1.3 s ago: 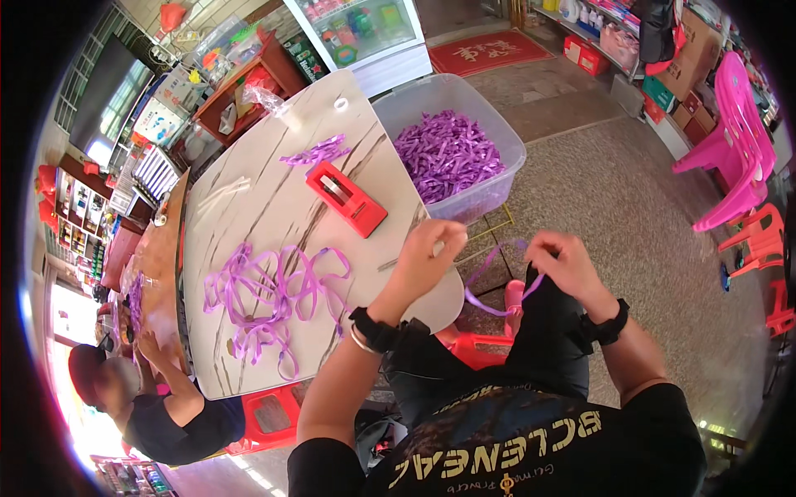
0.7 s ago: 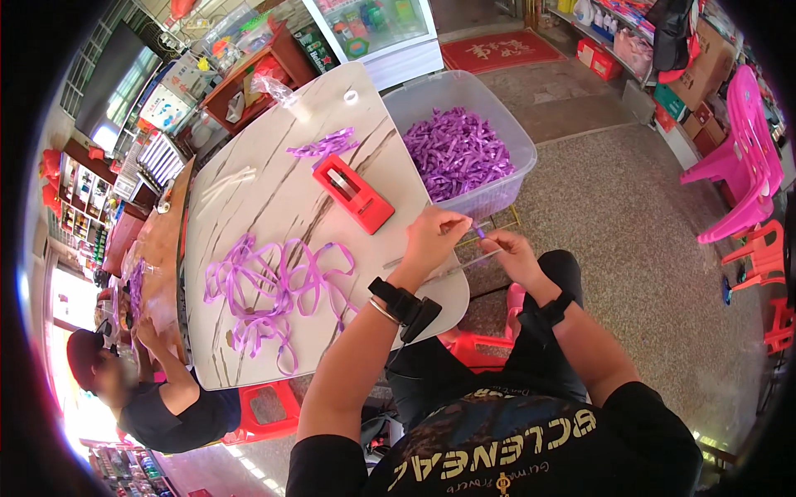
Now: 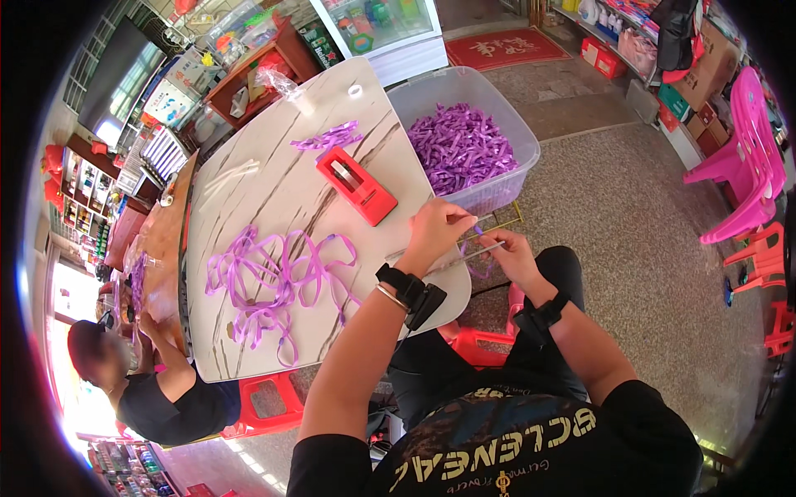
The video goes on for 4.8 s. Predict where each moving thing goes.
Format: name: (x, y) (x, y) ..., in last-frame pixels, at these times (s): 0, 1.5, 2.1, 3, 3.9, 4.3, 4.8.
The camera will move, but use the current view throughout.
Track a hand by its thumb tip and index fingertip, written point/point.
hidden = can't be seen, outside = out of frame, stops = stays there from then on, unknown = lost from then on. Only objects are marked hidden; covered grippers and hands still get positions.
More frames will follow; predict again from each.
purple ribbon strap: (481, 234) (514, 313) (512, 310) (531, 299) (462, 207) (472, 224) (487, 260)
right hand: (482, 241)/(477, 244) (544, 394)/(535, 394) (543, 400)/(533, 395) (585, 413)/(571, 383) (436, 150)/(431, 159) (459, 186)/(461, 195) (510, 296)/(502, 304)

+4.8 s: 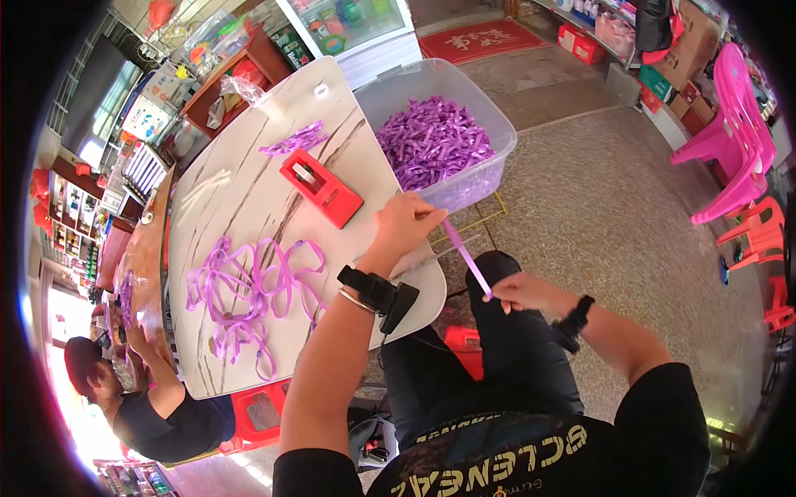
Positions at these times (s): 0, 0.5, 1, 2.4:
purple ribbon strap: (466, 256) (475, 272) (441, 206) (456, 237)
left hand: (441, 216)/(432, 215) (442, 215)/(432, 215) (419, 201)/(420, 209) (446, 219)/(435, 221)
right hand: (494, 292)/(487, 301) (515, 325)/(498, 330) (432, 164)/(425, 173) (466, 256)/(467, 259)

